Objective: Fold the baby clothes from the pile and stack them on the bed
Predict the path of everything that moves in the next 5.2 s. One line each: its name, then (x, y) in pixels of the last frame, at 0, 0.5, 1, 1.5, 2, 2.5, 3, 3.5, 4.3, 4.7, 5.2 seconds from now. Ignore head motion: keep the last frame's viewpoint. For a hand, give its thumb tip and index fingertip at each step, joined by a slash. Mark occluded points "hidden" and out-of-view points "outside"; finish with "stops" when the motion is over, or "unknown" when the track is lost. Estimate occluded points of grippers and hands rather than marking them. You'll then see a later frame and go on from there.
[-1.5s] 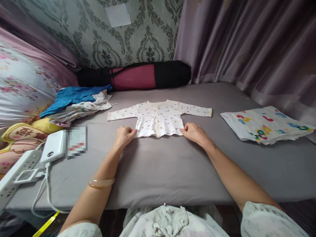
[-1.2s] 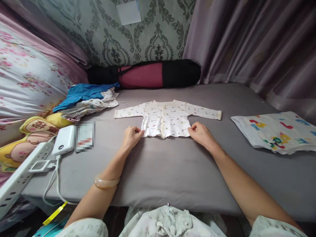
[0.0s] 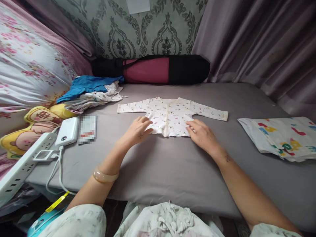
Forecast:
left hand: (152, 130)/(154, 125) (159, 134)/(165, 129) (166, 129)/(165, 131) (170, 135)/(171, 136) (149, 119)/(148, 119) (145, 123)/(143, 124) (144, 123)/(144, 120) (157, 128)/(155, 120) (175, 133)/(173, 123) (174, 128)/(173, 124) (173, 125)/(172, 123)
right hand: (189, 128)/(184, 125) (172, 136)/(168, 136) (179, 122)/(177, 124) (174, 129)/(170, 129) (171, 135)/(167, 137) (151, 114)/(148, 115) (146, 115)/(146, 110) (177, 111)/(180, 105) (174, 104)/(178, 99) (197, 101)/(198, 98) (224, 112)/(224, 110)

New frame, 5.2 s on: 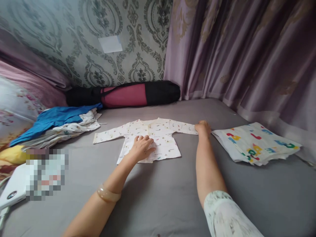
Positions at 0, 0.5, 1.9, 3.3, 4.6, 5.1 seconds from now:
left hand: (154, 148)/(153, 145) (163, 131)/(164, 127) (166, 125)/(163, 119) (143, 129)/(144, 123) (144, 131)/(145, 125) (141, 130)/(141, 126)

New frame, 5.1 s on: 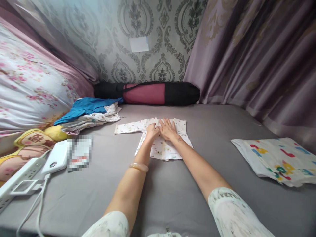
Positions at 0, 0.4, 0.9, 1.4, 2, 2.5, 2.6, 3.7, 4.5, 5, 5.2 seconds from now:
left hand: (157, 128)/(157, 125) (153, 129)/(152, 126) (145, 126)/(146, 124) unknown
right hand: (159, 126)/(161, 120) (157, 128)/(158, 123) (150, 123)/(153, 118) (153, 120)/(156, 116) (168, 122)/(174, 119) (150, 123)/(149, 121) (146, 124)/(146, 124) (142, 128)/(145, 120) (165, 119)/(162, 121) (170, 121)/(168, 121) (172, 122)/(171, 122)

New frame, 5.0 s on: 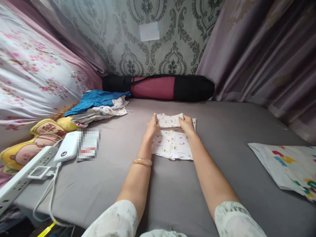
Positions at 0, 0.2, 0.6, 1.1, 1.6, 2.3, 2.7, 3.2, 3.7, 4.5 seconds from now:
left hand: (157, 122)/(157, 114) (158, 123)/(158, 116) (160, 122)/(161, 115) (167, 124)/(167, 120) (169, 124)/(169, 119) (165, 123)/(163, 119) (163, 122)/(160, 118) (160, 124)/(154, 119) (149, 142)/(146, 137) (143, 150)/(151, 143)
right hand: (178, 118)/(176, 118) (181, 119)/(179, 119) (184, 121)/(185, 117) (169, 125)/(168, 119) (172, 123)/(172, 117) (176, 123)/(179, 118) (182, 121)/(186, 117) (186, 122)/(191, 118) (196, 144)/(198, 137) (204, 158)/(195, 152)

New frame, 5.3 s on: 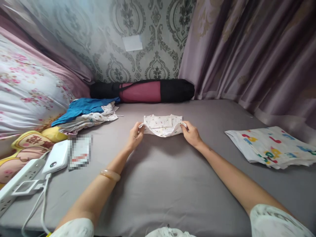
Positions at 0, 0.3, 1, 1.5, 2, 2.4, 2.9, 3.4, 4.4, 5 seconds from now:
left hand: (144, 127)/(145, 127) (145, 120)/(147, 119) (146, 117)/(145, 114) (145, 120)/(147, 117) (147, 117)/(145, 117) (161, 119)/(160, 114) (161, 122)/(160, 117) (160, 122)/(158, 117) (154, 121)/(151, 116) (151, 121)/(147, 117)
right hand: (182, 126)/(180, 124) (179, 118)/(178, 116) (181, 117)/(181, 113) (182, 116)/(178, 116) (182, 117)/(180, 116) (162, 121)/(161, 115) (163, 123)/(161, 118) (164, 122)/(163, 117) (170, 120)/(170, 116) (173, 120)/(176, 116)

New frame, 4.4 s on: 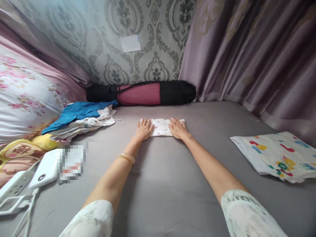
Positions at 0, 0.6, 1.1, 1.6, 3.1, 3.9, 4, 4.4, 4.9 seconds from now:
left hand: (153, 126)/(150, 120) (150, 126)/(146, 121) (152, 128)/(151, 123) (146, 127)/(146, 122) (136, 122)/(138, 119) (160, 127)/(159, 122) (160, 128)/(159, 123) (150, 123)/(152, 121) (147, 123)/(149, 121)
right hand: (170, 125)/(171, 120) (174, 125)/(177, 120) (169, 126)/(170, 121) (157, 126)/(158, 121) (140, 130)/(139, 122) (163, 126)/(163, 121) (164, 126)/(163, 122) (171, 124)/(170, 119) (177, 122)/(175, 120)

